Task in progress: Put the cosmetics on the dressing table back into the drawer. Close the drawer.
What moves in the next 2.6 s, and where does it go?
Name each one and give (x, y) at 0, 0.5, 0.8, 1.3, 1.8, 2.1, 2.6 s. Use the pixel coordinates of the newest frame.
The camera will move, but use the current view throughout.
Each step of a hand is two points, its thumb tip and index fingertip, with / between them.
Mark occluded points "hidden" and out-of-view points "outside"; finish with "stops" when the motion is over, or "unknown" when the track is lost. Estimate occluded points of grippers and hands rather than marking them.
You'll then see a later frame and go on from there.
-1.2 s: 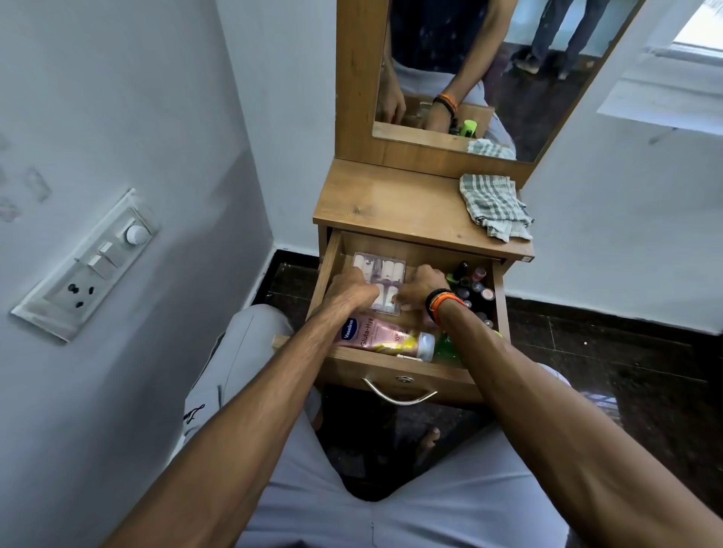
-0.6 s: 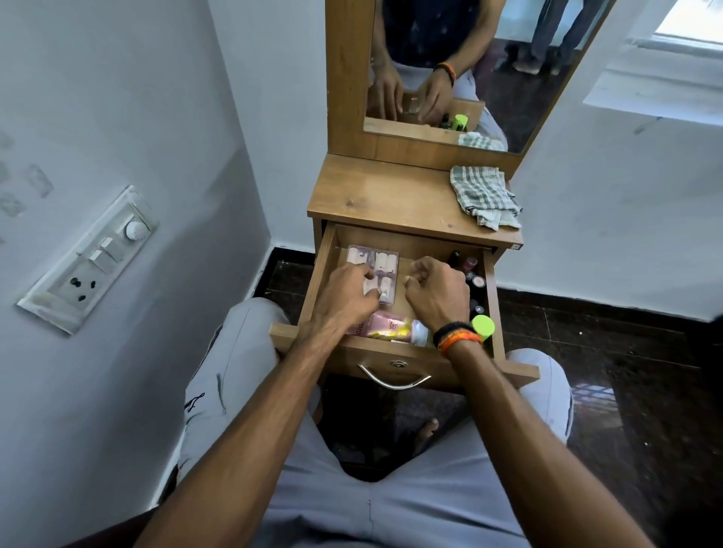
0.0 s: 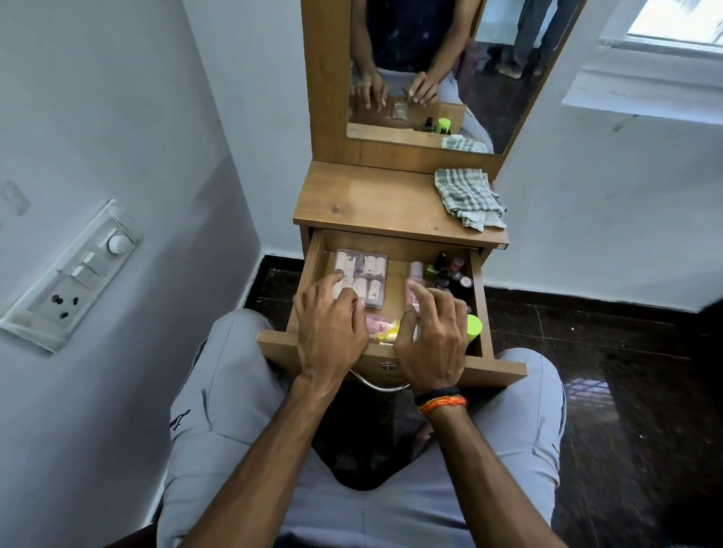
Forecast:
wooden drawer with metal handle: (389, 357) (391, 318) (393, 293) (394, 280) (393, 283) (395, 267) (395, 248)
left hand: (357, 302)/(350, 298) (364, 267)/(356, 245) (371, 241)/(361, 215) (355, 258)/(350, 249) (322, 267)/(347, 288) (318, 247)/(351, 271) (315, 234)/(357, 247)
right hand: (415, 309)/(416, 283) (414, 272)/(417, 250) (413, 247)/(418, 227) (422, 258)/(429, 239) (431, 285)/(419, 296) (443, 274)/(418, 285) (444, 256)/(419, 264)

